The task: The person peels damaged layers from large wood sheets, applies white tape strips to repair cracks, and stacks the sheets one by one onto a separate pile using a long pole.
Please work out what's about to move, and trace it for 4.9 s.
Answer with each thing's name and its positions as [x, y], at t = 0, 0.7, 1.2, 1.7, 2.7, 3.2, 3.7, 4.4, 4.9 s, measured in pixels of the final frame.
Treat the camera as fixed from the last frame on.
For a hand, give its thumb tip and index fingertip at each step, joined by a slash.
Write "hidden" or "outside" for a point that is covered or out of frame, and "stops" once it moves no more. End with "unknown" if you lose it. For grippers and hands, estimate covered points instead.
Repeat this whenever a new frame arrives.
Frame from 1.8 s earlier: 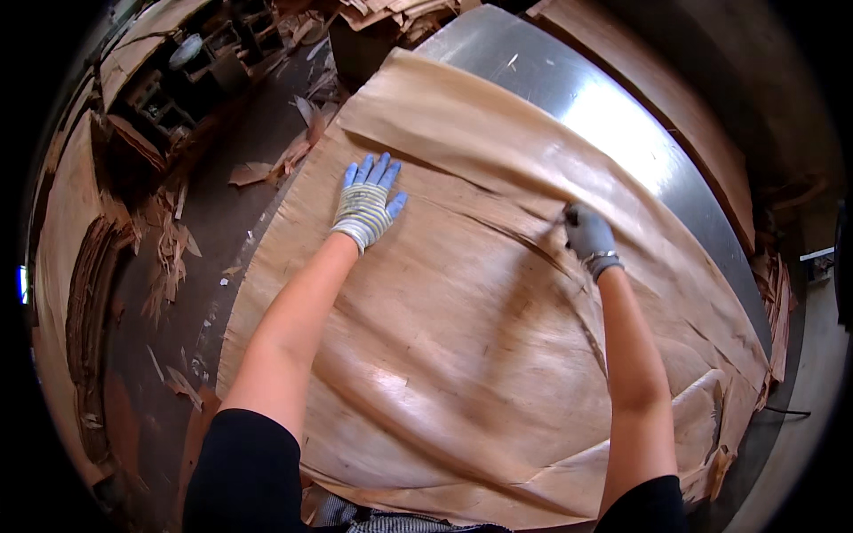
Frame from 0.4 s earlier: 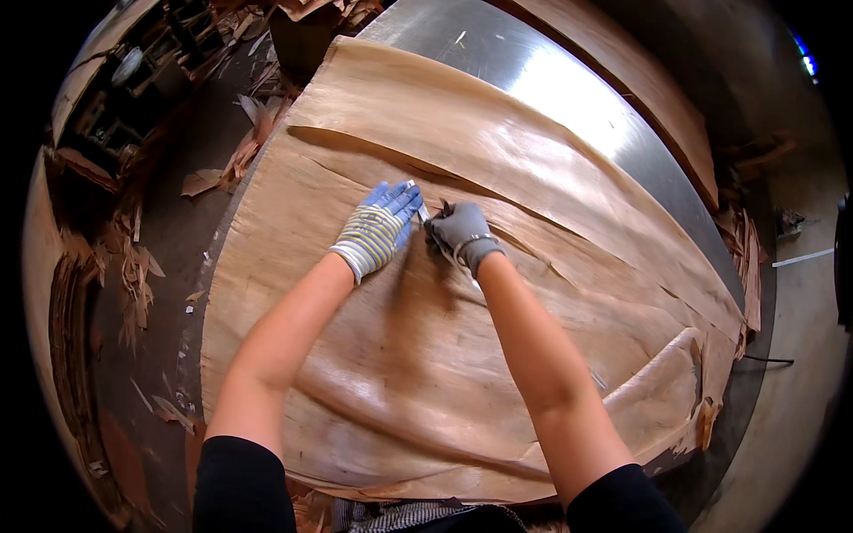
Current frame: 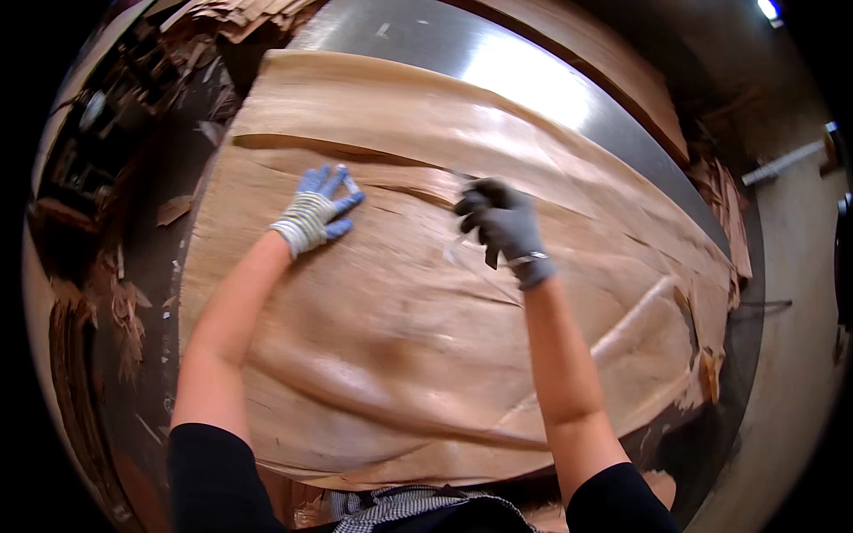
large torn wood veneer sheet: [440, 280] [440, 280] [440, 280] [440, 280] [440, 280] [440, 280] [440, 280] [440, 280] [725, 373]
long white tape strip: [456, 253] [685, 361] [660, 354] [633, 353] [673, 385] [649, 339] [643, 342] [636, 466] [648, 490]
small black-handled knife: [492, 255] [697, 381] [653, 335] [606, 291] [697, 385] [665, 309] [657, 411] [630, 503] [651, 499]
left hand: [345, 224]/[357, 196] [569, 299]/[568, 266] [556, 283]/[559, 249] [542, 265]/[548, 244] [650, 294]/[658, 274] [653, 286]/[656, 261] [650, 286]/[656, 272] [653, 426]/[665, 413] [670, 418]/[678, 403]
right hand: [476, 197]/[474, 199] [726, 358]/[728, 349] [593, 270]/[590, 272] [581, 252]/[577, 253] [704, 363]/[702, 358] [657, 272]/[655, 278] [663, 282]/[662, 283] [644, 488]/[643, 487] [660, 486]/[658, 486]

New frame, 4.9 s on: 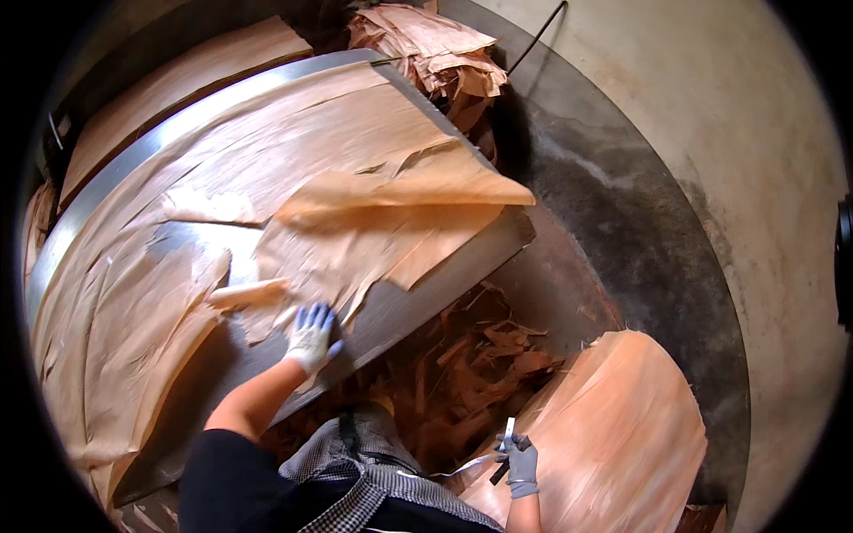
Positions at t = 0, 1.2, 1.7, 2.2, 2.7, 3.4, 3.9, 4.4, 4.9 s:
large torn wood veneer sheet: [240, 213] [363, 184] [357, 178] [347, 88] stops
long white tape strip: [469, 465] [597, 245] [568, 178] [550, 135] [487, 118] [437, 142] [432, 145] [454, 118] hidden
small black-handled knife: [500, 473] [619, 243] [590, 172] [536, 137] [475, 105] [414, 142] hidden hidden hidden
left hand: [336, 345]/[327, 312] [488, 247]/[477, 231] [481, 230]/[473, 232] [499, 179]/[486, 176] [470, 177]/[458, 178] [421, 177]/[419, 187] [417, 162]/[404, 165] [425, 158]/[412, 160] [438, 156]/[425, 157]
right hand: [506, 438]/[505, 438] [610, 224]/[609, 223] [581, 159]/[578, 158] [536, 112]/[535, 112] [467, 103]/[465, 104] [405, 170]/[403, 170] [401, 164]/[396, 165] [445, 95]/[445, 97] [391, 79]/[393, 82]

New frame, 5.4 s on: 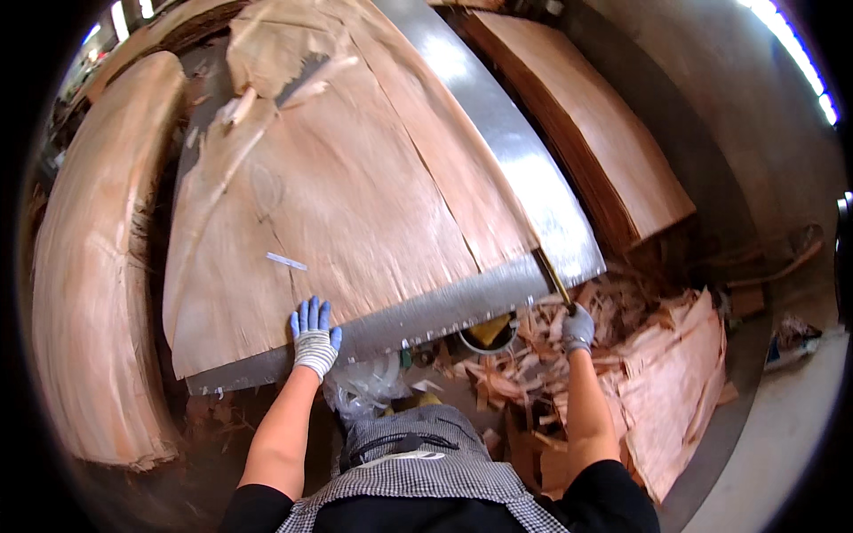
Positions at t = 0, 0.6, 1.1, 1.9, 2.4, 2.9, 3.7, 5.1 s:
long bamboo pole: [552, 276] [544, 254] [551, 260] [549, 268] [551, 278] [557, 279] [551, 272] [500, 85]
left hand: [337, 331]/[326, 303] [346, 347]/[325, 323] [329, 359]/[301, 345] [302, 354]/[274, 342] [331, 351]/[306, 330] [353, 344]/[328, 324] [352, 336]/[329, 314] [354, 331]/[322, 312]
right hand: [568, 310]/[570, 305] [553, 263]/[551, 253] [552, 276]/[552, 275] [547, 278]/[549, 281] [548, 285]/[549, 290] [557, 283]/[560, 284] [549, 276]/[551, 277] [569, 272]/[572, 267]

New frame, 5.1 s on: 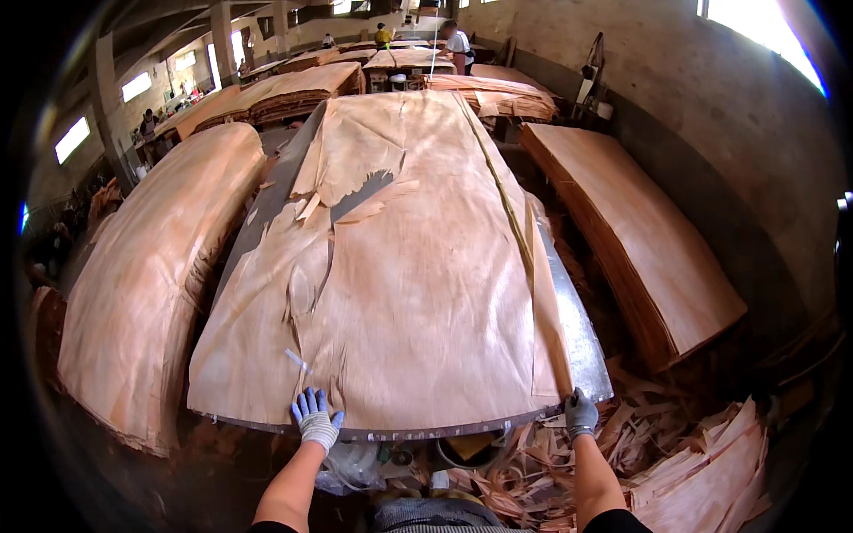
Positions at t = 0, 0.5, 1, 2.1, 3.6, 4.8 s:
long bamboo pole: [507, 207] [507, 213] [512, 219] [494, 276] [433, 278] [485, 237]
left hand: [341, 415]/[319, 392] [342, 420]/[325, 396] [342, 415]/[326, 391] [377, 421]/[365, 397] [334, 433]/[326, 403] [312, 527]/[305, 517]
right hand: [569, 397]/[575, 392] [571, 398]/[576, 392] [572, 392]/[577, 384] [535, 457]/[536, 460] [474, 440]/[480, 441] [542, 408]/[542, 410]

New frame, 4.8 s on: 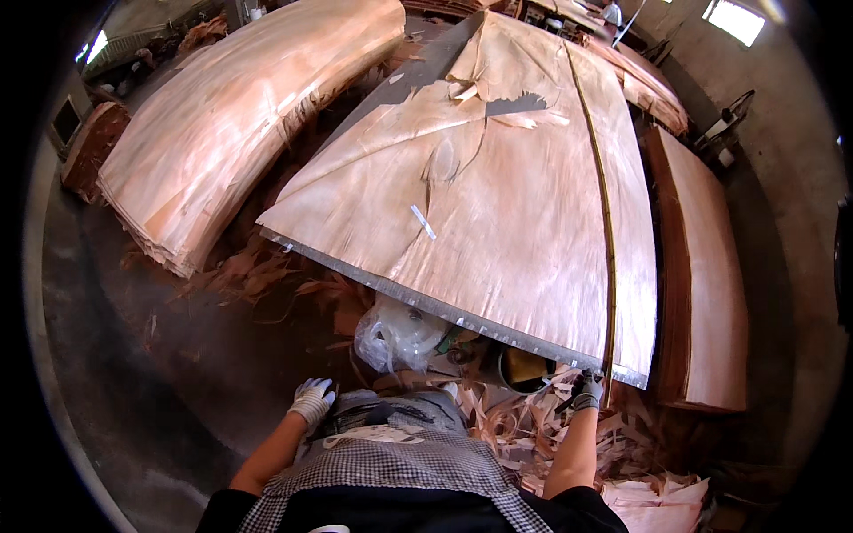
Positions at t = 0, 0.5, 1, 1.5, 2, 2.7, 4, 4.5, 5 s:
large torn wood veneer sheet: [507, 167] [507, 167] [507, 167] [507, 167] [507, 167] [507, 167] [547, 114] [546, 119] [514, 101]
long bamboo pole: [604, 200] [622, 185] stops
small black-handled knife: hidden hidden hidden hidden hidden hidden [497, 47] [492, 52] [465, 46]
left hand: [333, 395]/[328, 382] [250, 359]/[250, 354] [234, 387]/[236, 386] [193, 286]/[195, 289] [241, 161]/[245, 163] [336, 72]/[339, 76] [499, 50]/[503, 53] [486, 44]/[487, 48] [456, 31]/[456, 34]
right hand: [588, 368]/[586, 371] [528, 346]/[529, 341] [338, 204]/[339, 198] [354, 202]/[360, 204] [367, 169]/[369, 176] [390, 68]/[395, 67] [517, 47]/[521, 48] [514, 53]/[518, 55] [436, 53]/[441, 53]

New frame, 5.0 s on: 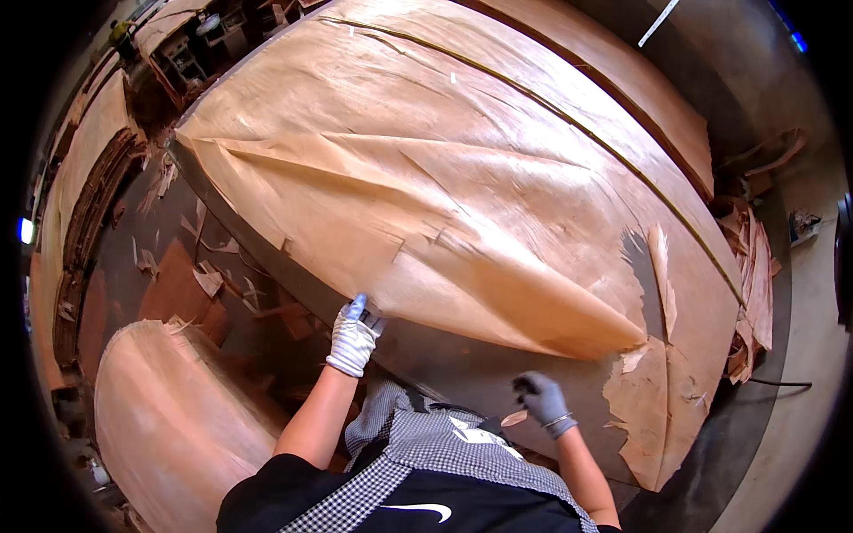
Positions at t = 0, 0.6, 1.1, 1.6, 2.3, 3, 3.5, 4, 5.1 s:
large torn wood veneer sheet: [480, 207] [511, 228] [516, 255] [479, 229] [524, 253] [552, 249] [534, 267] [529, 266] [585, 263]
small black-handled knife: [593, 352] [506, 392] [487, 423] [496, 423] [505, 424] [538, 391] hidden hidden hidden
left hand: [361, 298]/[362, 295] [327, 282]/[338, 279] [327, 306]/[331, 308] [302, 284]/[285, 274] [432, 345]/[446, 314] [493, 354]/[491, 356] [489, 391]/[502, 373] [472, 405]/[496, 387] [606, 453]/[626, 445]
right hand: [524, 392]/[516, 380] [518, 378]/[516, 363] [491, 417]/[490, 410] [533, 419]/[535, 413] [540, 413]/[538, 405] [576, 372]/[569, 365] [583, 435]/[576, 439] [557, 450]/[558, 450] [550, 525]/[549, 522]

